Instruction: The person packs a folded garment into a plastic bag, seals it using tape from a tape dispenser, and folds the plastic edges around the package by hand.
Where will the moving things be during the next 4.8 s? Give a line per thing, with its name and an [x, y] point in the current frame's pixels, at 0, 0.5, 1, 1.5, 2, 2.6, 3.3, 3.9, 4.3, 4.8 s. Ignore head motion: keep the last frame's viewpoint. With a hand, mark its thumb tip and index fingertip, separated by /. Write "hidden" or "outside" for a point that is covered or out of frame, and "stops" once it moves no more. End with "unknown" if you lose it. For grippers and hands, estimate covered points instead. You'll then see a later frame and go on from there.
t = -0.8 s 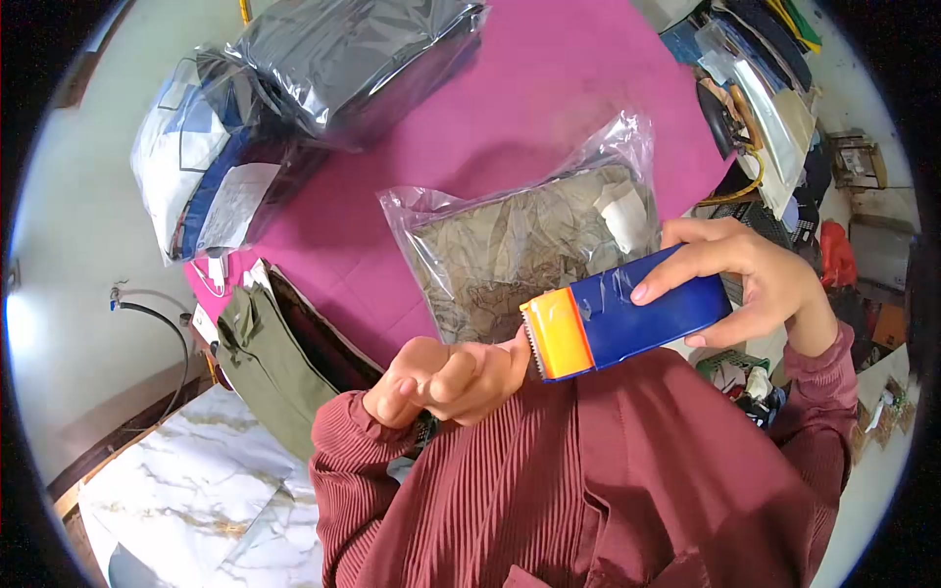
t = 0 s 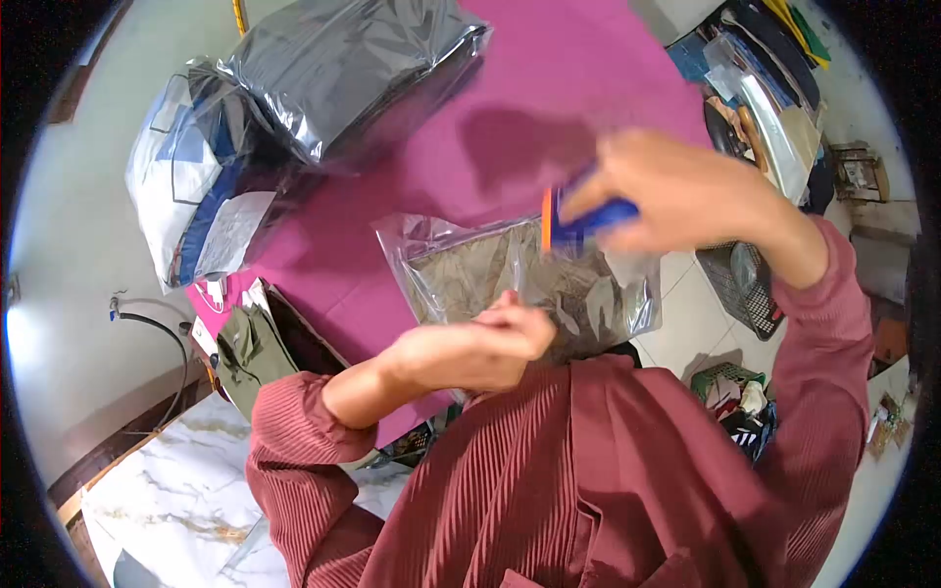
orange and blue tape dispenser: [591, 218] [599, 81] stops
olive patterned garment in clear plastic bag: [522, 287] [522, 287] [522, 287] [522, 287] [522, 287] [534, 288] [531, 301] stops
strip of clear tape: [520, 272] [427, 248] [437, 226] [446, 237] [464, 172] hidden hidden hidden [419, 265] [426, 274]
left hand: [501, 310]/[492, 300] [402, 239]/[404, 254] [413, 241]/[412, 253] [423, 253]/[412, 261] [400, 260]/[382, 262] [421, 290]/[420, 279] [400, 302]/[401, 293] [412, 286]/[421, 291] stops
right hand: [632, 241]/[593, 219] [570, 147]/[557, 112] [470, 236]/[448, 200] [469, 215]/[465, 214] [472, 182]/[470, 182] [464, 323]/[444, 283] [472, 328]/[447, 291] [446, 335]/[428, 304] [440, 260]/[425, 247] [448, 253]/[437, 256]

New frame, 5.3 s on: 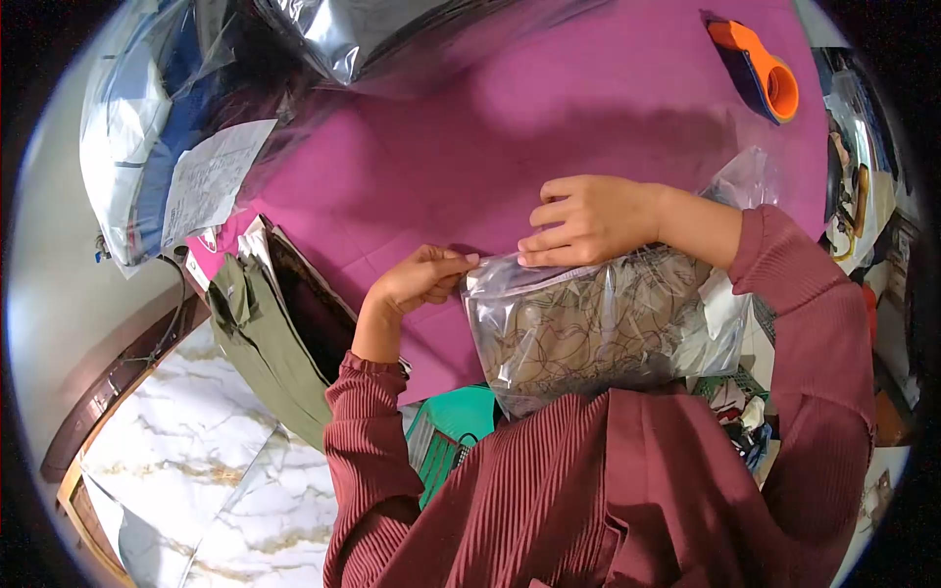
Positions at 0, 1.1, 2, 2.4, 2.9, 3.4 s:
olive patterned garment in clear plastic bag: [603, 312] [634, 304] [674, 290] [709, 264] [700, 250] [687, 260]
left hand: [470, 259]/[469, 275] [479, 266]/[477, 267] [703, 190]/[697, 173] [736, 201]/[726, 186] [764, 217]/[745, 195] [774, 248]/[760, 207]
right hand: [551, 254]/[529, 253] [773, 210]/[786, 176] [740, 194]/[736, 164] [756, 188]/[751, 179] [787, 178]/[781, 165] [762, 194]/[761, 188]

